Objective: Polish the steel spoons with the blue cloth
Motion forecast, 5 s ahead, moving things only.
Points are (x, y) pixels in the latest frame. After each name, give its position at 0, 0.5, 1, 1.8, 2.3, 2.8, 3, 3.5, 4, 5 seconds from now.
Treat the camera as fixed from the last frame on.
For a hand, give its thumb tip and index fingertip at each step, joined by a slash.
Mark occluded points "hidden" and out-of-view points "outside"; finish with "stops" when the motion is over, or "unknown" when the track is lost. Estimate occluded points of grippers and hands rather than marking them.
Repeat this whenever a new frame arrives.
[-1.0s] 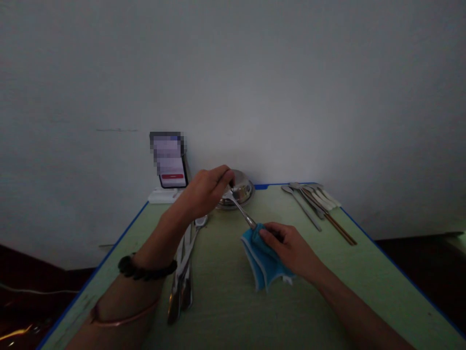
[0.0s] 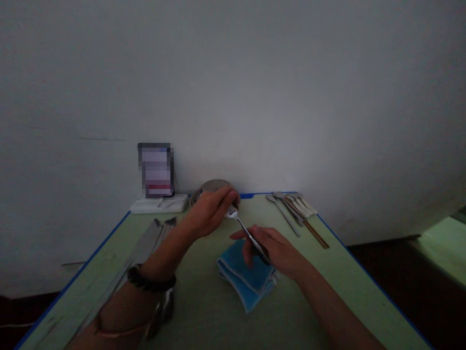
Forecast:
blue cloth: (246, 274) (246, 274) (246, 274) (246, 274) (246, 274) (239, 271) (239, 269) (258, 230) stops
steel spoon: (248, 232) (274, 210) (272, 208) (268, 205) (272, 211) stops
steel spoon: (180, 246) (180, 246) (180, 246) (180, 246) (180, 246) (180, 246) (172, 264) (224, 255) (226, 247) (229, 249)
left hand: (235, 195)/(237, 205) (250, 233)/(244, 227) (250, 243)/(246, 241) (248, 241)/(247, 236) (195, 228)/(186, 229) unknown
right hand: (252, 228)/(231, 239) (273, 214)/(274, 209) unknown

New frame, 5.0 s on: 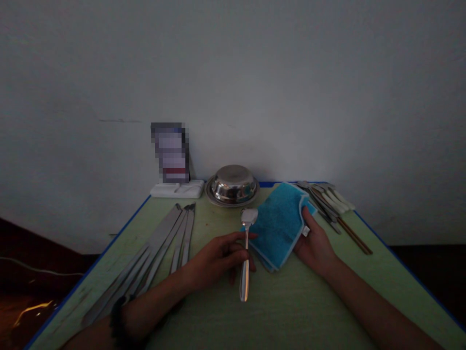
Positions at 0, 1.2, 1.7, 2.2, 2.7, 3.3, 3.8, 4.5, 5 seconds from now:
blue cloth: (280, 224) (270, 226) (271, 239) (272, 251) (271, 259) (274, 231) (279, 228) (293, 222) (277, 243)
steel spoon: (247, 252) (244, 256) (246, 256) (246, 261) (241, 271) (251, 245) (252, 241) (246, 229) (249, 239)
left hand: (251, 255)/(257, 239) (253, 256)/(246, 258) (253, 259)/(247, 261) (253, 266)/(247, 264) (253, 273)/(250, 268) (249, 256)/(254, 261) (248, 248)/(253, 251) (240, 239)/(246, 239) (244, 246)/(248, 249)
right hand: (300, 208)/(285, 208) (310, 209)/(284, 217) unknown

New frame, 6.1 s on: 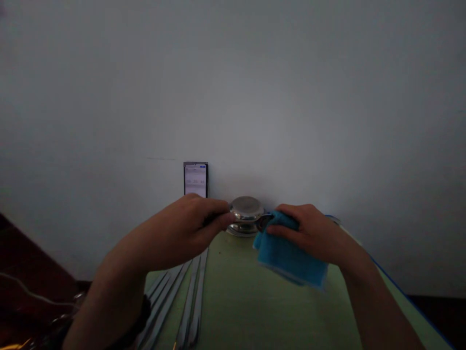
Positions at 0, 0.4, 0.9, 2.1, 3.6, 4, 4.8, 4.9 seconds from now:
blue cloth: (288, 252) (295, 250) (287, 266) (301, 253) (273, 232) (271, 224) (290, 271) (286, 265)
steel spoon: (240, 222) (255, 221) (251, 234) (265, 213) (253, 210) (263, 204) (254, 235) (255, 231)
left hand: (237, 220)/(226, 233) (254, 221)/(237, 235) (248, 232)/(244, 244) (259, 217)/(263, 208) (256, 216)/(246, 233) (265, 215)/(260, 226) (252, 240)/(239, 256) (253, 236)/(239, 251)
right hand: (269, 228)/(275, 228) (279, 219)/(287, 229) (267, 245)/(263, 231) (287, 232)/(281, 233) (276, 194)/(278, 209) (286, 191)/(279, 204) (271, 241)/(266, 239) (269, 235)/(267, 235)

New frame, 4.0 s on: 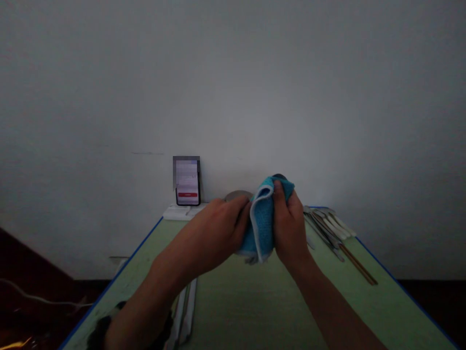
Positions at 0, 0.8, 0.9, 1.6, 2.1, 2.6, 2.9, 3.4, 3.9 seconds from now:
blue cloth: (262, 219) (282, 267) (278, 261) (270, 224) (270, 251) (257, 235) (268, 247) (263, 213) (267, 241)
steel spoon: (253, 197) (245, 230) (245, 227) (251, 198) (245, 204) (238, 210) (242, 225) (241, 219) (241, 213)
left hand: (254, 209)/(251, 221) (242, 236)/(228, 253) (242, 231)/(228, 248) (253, 208)/(250, 224) (246, 243)/(235, 260) (238, 217)/(227, 233) (243, 230)/(233, 245) (250, 216)/(245, 232) (245, 218)/(230, 236)
right hand: (277, 183)/(271, 197) (263, 236)/(258, 234) (260, 230)/(258, 230) (269, 191)/(262, 200) (256, 225)/(253, 229) (252, 206)/(256, 208) (254, 227)/(253, 225) (273, 185)/(265, 184) (262, 219)/(250, 193)

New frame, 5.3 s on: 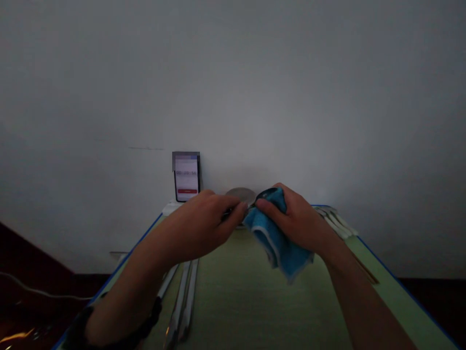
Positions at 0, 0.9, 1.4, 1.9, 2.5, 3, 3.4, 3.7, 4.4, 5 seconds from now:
blue cloth: (279, 236) (276, 235) (281, 235) (264, 230) (284, 254) (279, 222) (280, 237) (275, 243) (276, 242) (287, 259)
steel spoon: (248, 206) (251, 205) (250, 204) (242, 207) (250, 221) (259, 198) (250, 204) (246, 218) (243, 220) (251, 225)
left hand: (248, 209)/(233, 226) (253, 209)/(238, 231) (255, 215)/(240, 234) (247, 211)/(238, 227) (255, 226)/(235, 237) (260, 202)/(251, 223) (257, 214)/(240, 230) (249, 228)/(235, 234) (248, 222)/(235, 234) (248, 231)/(232, 242)
right hand: (259, 200)/(265, 204) (266, 195)/(270, 210) (264, 206)/(259, 203) (263, 191)/(261, 202) (266, 227)/(253, 220) (274, 187)/(273, 196) (265, 206)/(262, 200) (268, 226)/(256, 202) (262, 206)/(265, 217) (266, 233)/(255, 222)

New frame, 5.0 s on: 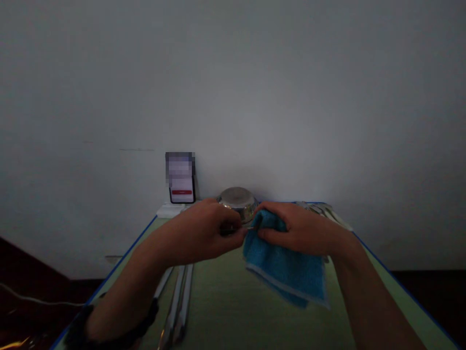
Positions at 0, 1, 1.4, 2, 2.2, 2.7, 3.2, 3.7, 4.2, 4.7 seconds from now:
blue cloth: (284, 261) (275, 235) (275, 252) (283, 263) (289, 271) (277, 242) (274, 241) (278, 235) (277, 240) (276, 247)
steel spoon: (246, 227) (239, 209) (239, 219) (243, 225) (245, 227) (237, 212) (238, 211) (242, 211) (244, 212) (244, 218)
left hand: (243, 233)/(227, 244) (239, 216)/(233, 213) (241, 221)/(225, 229) (241, 227)/(229, 236) (241, 228)/(229, 234) (236, 218)/(222, 223) (242, 217)/(224, 223) (241, 216)/(225, 223) (241, 215)/(225, 223) (243, 222)/(227, 227)
right hand: (262, 235)/(251, 223) (262, 212)/(269, 214) (259, 219)/(257, 217) (260, 235)/(255, 228) (266, 235)/(250, 228) (266, 221)/(256, 213) (261, 218)/(251, 210) (259, 217)/(268, 214) (257, 218)/(265, 220) (264, 223)/(264, 232)

